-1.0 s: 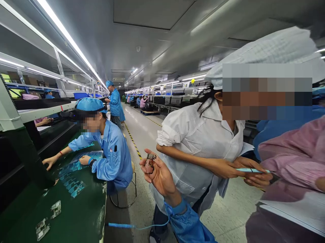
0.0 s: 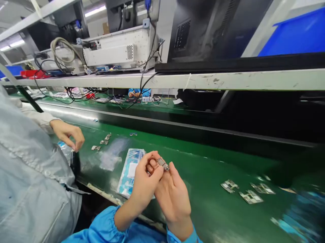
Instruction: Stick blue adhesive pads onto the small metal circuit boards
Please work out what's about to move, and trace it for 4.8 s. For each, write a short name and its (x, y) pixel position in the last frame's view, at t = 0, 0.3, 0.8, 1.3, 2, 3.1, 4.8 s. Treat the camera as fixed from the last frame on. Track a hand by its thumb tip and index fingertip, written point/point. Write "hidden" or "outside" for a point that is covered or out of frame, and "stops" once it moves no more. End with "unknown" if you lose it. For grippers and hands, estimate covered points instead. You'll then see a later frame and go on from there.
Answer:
small metal circuit board: (162, 164) (166, 175) (168, 177) hidden hidden hidden hidden
blue adhesive pad: (134, 134) (134, 134) (134, 134) (134, 134) (146, 133) (182, 162) (238, 201)
left hand: (163, 168)/(159, 155) (170, 172)/(165, 166) unknown
right hand: (169, 161)/(156, 156) (172, 167)/(161, 165) (172, 166)/(168, 168) (171, 167)/(158, 160) (185, 191)/(184, 183) (188, 185)/(184, 183) (229, 211)/(222, 194)

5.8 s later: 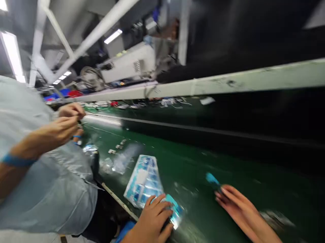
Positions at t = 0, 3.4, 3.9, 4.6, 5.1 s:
blue adhesive pad: (213, 182) hidden hidden (266, 168) (266, 168)
blue adhesive pad: (187, 193) (187, 193) (187, 193) (187, 193) (194, 188)
left hand: (172, 229)/(175, 215) (74, 130)/(81, 131) (133, 196)/(135, 204) (149, 183)/(152, 178) (186, 205)/(192, 186)
right hand: (218, 176)/(213, 176) (87, 123)/(92, 128) (147, 160)/(158, 168) (199, 195)/(197, 191) (197, 197)/(196, 194)

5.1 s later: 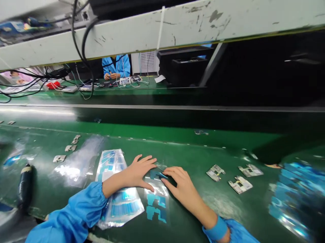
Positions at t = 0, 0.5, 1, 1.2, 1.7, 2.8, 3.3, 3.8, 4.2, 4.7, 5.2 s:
blue adhesive pad: (162, 175) (162, 183) outside outside (176, 162) (161, 163) stops
small metal circuit board: (216, 173) (216, 173) (217, 172) (231, 176) (158, 160) (160, 164) stops
left hand: (156, 193)/(158, 168) (154, 196)/(157, 166) (215, 174)/(211, 170) (221, 181)/(222, 173) (157, 167)/(156, 155) (159, 171)/(158, 158) stops
right hand: (163, 178)/(162, 175) (172, 182)/(171, 182) (271, 238)/(235, 218) (278, 237)/(249, 223) (185, 163)/(183, 163) (167, 162)/(168, 163) stops

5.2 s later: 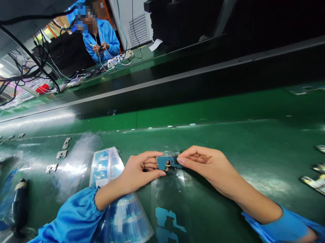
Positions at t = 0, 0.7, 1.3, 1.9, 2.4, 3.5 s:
blue adhesive pad: (168, 162) (168, 162) (168, 162) (168, 162) (169, 162) (193, 154)
small metal circuit board: (167, 163) (167, 163) (167, 163) (167, 163) (168, 163) (171, 182)
left hand: (167, 176)/(164, 156) (167, 176)/(164, 155) (167, 176)/(164, 155) (168, 176)/(165, 156) (168, 176)/(165, 156) (170, 196)/(167, 172)
right hand: (177, 160)/(179, 162) (177, 160)/(179, 163) (176, 159)/(179, 162) (176, 158)/(178, 162) (176, 158)/(179, 162) (203, 156)/(202, 155)

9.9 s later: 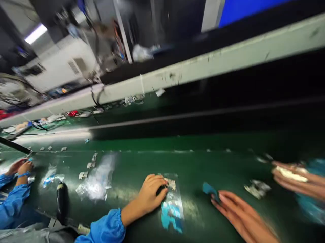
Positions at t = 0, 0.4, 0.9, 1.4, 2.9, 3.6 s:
blue adhesive pad: hidden (181, 172) (170, 183) stops
left hand: (169, 193)/(170, 185) (173, 201)/(169, 175) (169, 190)/(165, 174) (171, 193)/(168, 181) (171, 193)/(166, 180) (167, 188)/(167, 179)

